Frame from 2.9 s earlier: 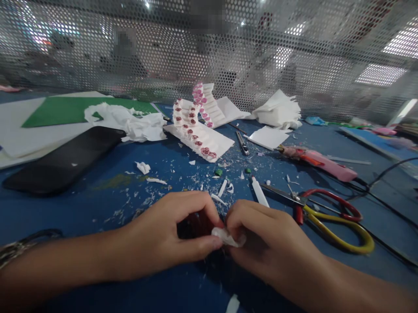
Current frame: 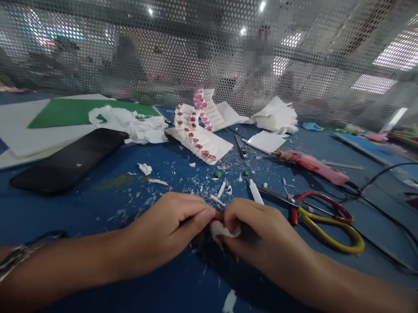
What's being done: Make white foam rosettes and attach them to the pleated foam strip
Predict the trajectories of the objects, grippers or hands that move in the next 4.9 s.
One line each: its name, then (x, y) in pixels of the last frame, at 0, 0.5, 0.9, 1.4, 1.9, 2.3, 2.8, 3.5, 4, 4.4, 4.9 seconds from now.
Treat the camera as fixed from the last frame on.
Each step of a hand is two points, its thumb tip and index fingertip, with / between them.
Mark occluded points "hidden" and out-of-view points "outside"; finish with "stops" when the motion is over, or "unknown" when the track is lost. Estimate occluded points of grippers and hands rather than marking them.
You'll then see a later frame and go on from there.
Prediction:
white foam rosette: (223, 230) (224, 237) (226, 235) (222, 227) (215, 243) (216, 242) (218, 232) (225, 218) (224, 218) (221, 222) (217, 231)
left hand: (214, 216)/(211, 236) (218, 228)/(207, 239) (221, 240)/(213, 240) (221, 233)/(219, 229) (212, 217)/(204, 240) (218, 253)/(210, 248) (207, 204)/(214, 214) (204, 185)/(190, 207) (209, 193)/(198, 213) (222, 227)/(217, 217) (215, 217)/(206, 232)
right hand: (225, 235)/(237, 237) (222, 239)/(233, 242) (223, 237)/(233, 240) (224, 235)/(234, 234) (228, 244)/(234, 248) (227, 243)/(232, 247) (226, 238)/(234, 237) (241, 228)/(242, 225) (241, 225)/(241, 225) (237, 229)/(235, 232) (228, 235)/(231, 238)

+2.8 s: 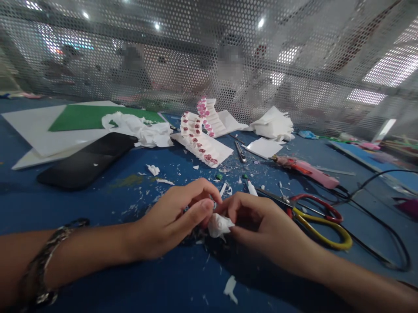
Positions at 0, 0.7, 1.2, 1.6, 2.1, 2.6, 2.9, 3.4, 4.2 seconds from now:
white foam rosette: (220, 225) (226, 213) (226, 213) (222, 216) (219, 224) (215, 180) (209, 169) (206, 172) (203, 157)
scissors with yellow and red handles: (302, 210) (302, 210) (302, 210) (302, 210) (302, 210) (302, 210) (302, 210) (305, 215) (314, 196)
left hand: (212, 198)/(217, 208) (208, 183)/(196, 203) (212, 191)/(202, 208) (223, 220)/(219, 212) (218, 212)/(209, 225) (205, 175)/(204, 183) (202, 174)/(200, 171) (192, 162)/(187, 179) (194, 166)/(195, 158)
right hand: (227, 231)/(234, 229) (240, 222)/(241, 219) (240, 220)/(240, 219) (236, 224)/(235, 225) (229, 229)/(232, 230) (262, 178)/(269, 206) (275, 162)/(280, 183) (314, 221)/(309, 222) (321, 207)/(316, 206)

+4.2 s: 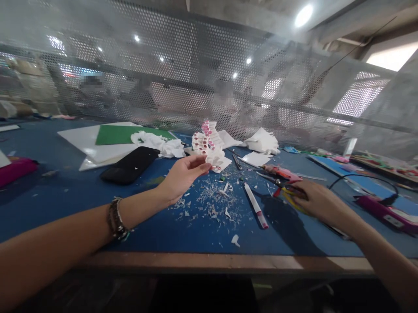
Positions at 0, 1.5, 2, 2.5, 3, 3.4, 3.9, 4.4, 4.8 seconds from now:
white foam rosette: (216, 160) (209, 140) (215, 144) (218, 148) (216, 144) (217, 147) (216, 146) (218, 150) (217, 149)
scissors with yellow and red handles: (287, 188) (226, 179) (227, 181) stops
left hand: (211, 165)/(211, 161) (201, 143)/(199, 145) (206, 152)/(206, 152) (212, 156)/(209, 153) (210, 153)/(206, 153) (211, 156)/(208, 155) (209, 155)/(206, 157) (213, 160)/(209, 161) (212, 160)/(208, 162)
right hand: (292, 194)/(289, 195) (209, 195)/(215, 177) (211, 192)/(213, 180) (216, 180)/(222, 188) (212, 185)/(216, 186) (209, 185)/(225, 189) (212, 181)/(225, 189) (212, 179)/(227, 191) (211, 184)/(222, 180)

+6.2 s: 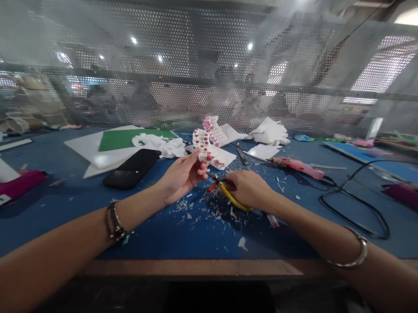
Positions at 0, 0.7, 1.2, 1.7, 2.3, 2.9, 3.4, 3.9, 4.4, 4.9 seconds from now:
white foam rosette: (204, 156) (216, 169) (222, 182) (224, 184) (223, 177) (220, 177) (221, 181) (221, 181) (220, 178) (219, 179)
left hand: (201, 148)/(210, 159) (218, 172)/(219, 167) (222, 195)/(221, 177) (225, 181)/(228, 184) (222, 176)/(222, 175) (222, 181)/(225, 170) (221, 183)/(220, 180) (225, 184)/(223, 178) (220, 180)/(219, 179) (222, 186)/(219, 176)
right hand: (221, 188)/(231, 192) (222, 177)/(216, 162) (222, 186)/(220, 183) (221, 189)/(220, 184) (225, 180)/(217, 176) (225, 180)/(216, 177) (224, 182)/(218, 182) (226, 185)/(219, 184) (225, 180)/(217, 177) (224, 182)/(219, 178)

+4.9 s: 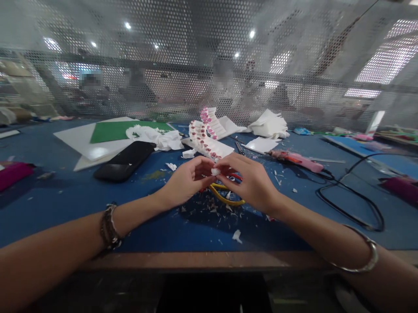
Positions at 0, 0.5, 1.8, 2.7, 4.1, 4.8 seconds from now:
left hand: (218, 179)/(215, 169) (216, 176)/(220, 177) (219, 177)/(223, 169) (220, 176)/(219, 173) (219, 170)/(212, 178) (219, 171)/(218, 170)
right hand: (220, 175)/(215, 171) (221, 175)/(212, 170) (222, 177)/(218, 175) (220, 175)/(211, 169) (226, 167)/(219, 164) (218, 174)/(215, 166)

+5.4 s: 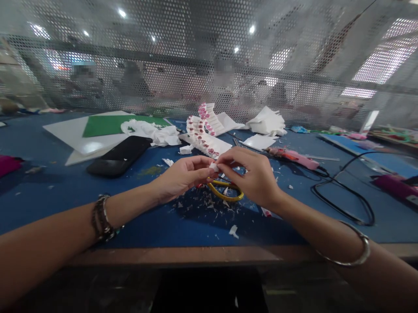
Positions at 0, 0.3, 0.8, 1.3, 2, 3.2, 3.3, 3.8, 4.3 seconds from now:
white foam rosette: (214, 166) (215, 167) (214, 165) (215, 167) (216, 166) (216, 168) (217, 168) (224, 150) (218, 140)
left hand: (218, 171)/(218, 170) (217, 170)/(219, 171) (216, 168)/(216, 170) (215, 169)/(216, 169) (215, 168)/(215, 168) (221, 173)/(223, 166) (220, 172)/(221, 165) (209, 127)/(211, 125) (205, 126)/(205, 118)
right hand: (221, 165)/(217, 167) (223, 166)/(219, 169) (220, 169)/(216, 169) (218, 172)/(214, 168) (215, 179)/(206, 161) (219, 171)/(210, 168) (220, 171)/(212, 169) (227, 153)/(221, 151) (219, 142)/(215, 141)

